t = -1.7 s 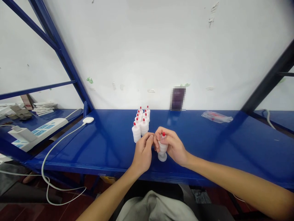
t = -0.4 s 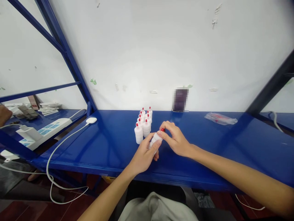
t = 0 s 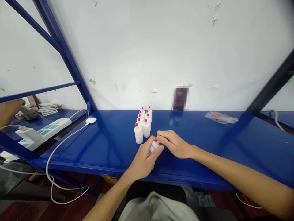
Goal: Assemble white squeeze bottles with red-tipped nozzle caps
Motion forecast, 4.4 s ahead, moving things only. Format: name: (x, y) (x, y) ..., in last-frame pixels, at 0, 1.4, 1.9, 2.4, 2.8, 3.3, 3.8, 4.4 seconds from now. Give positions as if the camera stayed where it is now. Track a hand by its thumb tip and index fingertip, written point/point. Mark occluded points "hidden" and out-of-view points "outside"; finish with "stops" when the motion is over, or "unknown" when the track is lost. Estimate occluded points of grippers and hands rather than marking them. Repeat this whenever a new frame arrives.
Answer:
stack of white nozzle caps with red tips: (154, 147) (155, 153) (153, 158) (155, 160) (155, 155) (156, 155) (158, 156) (154, 159)
white nozzle cap: hidden (158, 143) (182, 124) stops
white nozzle cap: hidden hidden hidden hidden (157, 150) (158, 148) (160, 149) (182, 115)
small red tip: hidden hidden (157, 142) (163, 137) (167, 134) (171, 131) stops
left hand: (162, 146)/(161, 149) (162, 144)/(163, 149) (156, 143)/(159, 154) (159, 144)/(162, 155) (164, 150)/(162, 157) (160, 143)/(162, 152) (160, 144)/(161, 157) (156, 145)/(160, 159)
right hand: (157, 137)/(164, 145) (161, 136)/(165, 142) (183, 119)/(185, 124) (157, 144)/(164, 153) (165, 126)/(173, 135) (170, 132)/(174, 134) (160, 147)/(164, 152) (185, 113)/(186, 118)

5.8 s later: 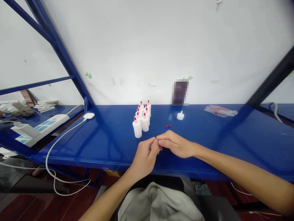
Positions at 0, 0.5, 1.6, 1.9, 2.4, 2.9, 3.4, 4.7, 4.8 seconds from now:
stack of white nozzle caps with red tips: (158, 147) (157, 147) (156, 153) (156, 152) (159, 145) (156, 152) (164, 155) hidden hidden
white nozzle cap: hidden (159, 144) (184, 103) (183, 109) (181, 112) (182, 113) (182, 113) hidden hidden
white nozzle cap: hidden hidden hidden hidden hidden hidden (165, 155) (182, 111) (182, 111)
left hand: (158, 139)/(159, 152) (158, 141)/(159, 153) (156, 142)/(159, 157) (155, 144)/(158, 157) (159, 138)/(162, 148) (157, 137)/(157, 156) (165, 146)/(163, 162) (161, 139)/(164, 152) (162, 140)/(165, 152)
right hand: (157, 142)/(160, 153) (170, 124)/(177, 129) (189, 101)/(191, 108) (184, 106)/(186, 111) (177, 108)/(181, 115) (156, 148)/(159, 155) (167, 125)/(173, 129) (182, 109)/(185, 113) (182, 110)/(184, 114)

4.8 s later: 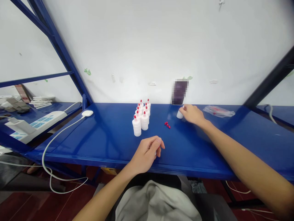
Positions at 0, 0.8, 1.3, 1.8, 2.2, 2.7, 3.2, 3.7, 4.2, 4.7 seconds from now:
stack of white nozzle caps with red tips: (137, 126) (137, 126) (137, 126) (137, 126) (137, 126) (136, 126) (143, 131) (154, 142) (152, 139) (142, 143)
white nozzle cap: hidden hidden hidden hidden hidden hidden hidden hidden (151, 137) (141, 132)
left hand: (161, 138)/(164, 150) (161, 138)/(167, 140) (162, 143)/(169, 144) (156, 135)/(159, 130) (153, 136)/(155, 127) (138, 124)/(134, 115) (146, 131)/(144, 126) (157, 144)/(158, 140) (157, 140)/(157, 140) (145, 132)/(146, 137)
right hand: (181, 109)/(183, 113) (156, 150)/(158, 162) (173, 115)/(180, 121) (164, 127)/(168, 130) (155, 142)/(156, 146) (185, 103)/(186, 106) (181, 104)/(183, 109) (156, 134)/(165, 141) (155, 129)/(162, 139) (171, 113)/(177, 119)

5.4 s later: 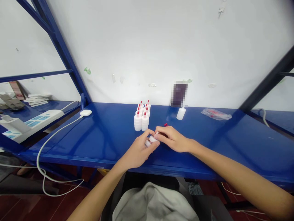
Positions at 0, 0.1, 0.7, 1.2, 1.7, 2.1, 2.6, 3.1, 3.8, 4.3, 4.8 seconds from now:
white nozzle cap: (153, 138) (157, 134) (184, 107) (192, 110) (187, 118) stops
white nozzle cap: hidden hidden hidden hidden hidden hidden (154, 145) (155, 142) (186, 115) stops
left hand: (159, 141)/(158, 139) (159, 140)/(157, 132) (160, 140)/(159, 143) (159, 140)/(157, 149) (158, 139)/(155, 150) (156, 143)/(155, 150) (158, 147)/(158, 149) (163, 147)/(156, 132) (161, 143)/(156, 152) (151, 142)/(156, 137) (155, 141)/(161, 137)
right hand: (156, 135)/(161, 140) (160, 127)/(164, 134) (183, 106)/(184, 109) (191, 108)/(192, 111) (189, 111)/(189, 118) (154, 143)/(161, 147) (170, 128)/(175, 130) (159, 135)/(163, 141) (185, 114)/(187, 116) (165, 135)/(165, 133) (154, 142)/(163, 153)

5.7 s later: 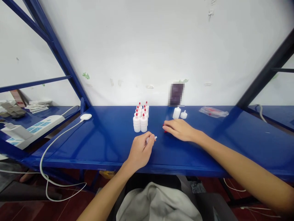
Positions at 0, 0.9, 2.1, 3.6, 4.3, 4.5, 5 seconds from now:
stack of white nozzle caps with red tips: (149, 141) (151, 143) hidden (155, 146) (151, 141) (154, 141) (148, 139)
white nozzle cap: (153, 139) (183, 113) (186, 111) hidden hidden hidden hidden
left hand: (153, 134)/(155, 143) (158, 138)/(157, 146) (157, 139)/(161, 138) (161, 148)/(162, 141) (157, 139)/(157, 142) (159, 140)/(157, 145) (147, 135)/(149, 143)
right hand: (162, 129)/(168, 133) (184, 109)/(185, 114) (164, 123)/(167, 129) (184, 110)/(185, 113) (154, 138)/(160, 141) (156, 136)/(165, 144) (180, 106)/(187, 113)

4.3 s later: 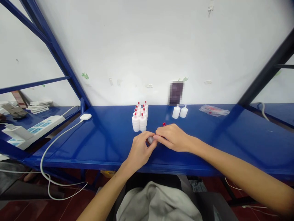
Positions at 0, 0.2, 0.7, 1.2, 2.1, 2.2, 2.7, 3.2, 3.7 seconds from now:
stack of white nozzle caps with red tips: (143, 123) (143, 123) (143, 123) (143, 123) (144, 122) (145, 123) (151, 132) (153, 137) (152, 142)
left hand: (157, 139)/(157, 142) (158, 139)/(156, 145) (146, 135)/(148, 143) (157, 138)/(152, 127) (148, 128)/(149, 118) (148, 128)/(149, 119) (155, 132)/(155, 128) (157, 138)/(158, 134) (155, 142)/(153, 143)
right hand: (153, 138)/(159, 141) (155, 136)/(164, 143) (179, 105)/(187, 112) (158, 128)/(165, 134) (185, 105)/(187, 107) (184, 106)/(186, 108) (185, 106)/(187, 110) (184, 106)/(185, 109) (158, 125)/(166, 133)

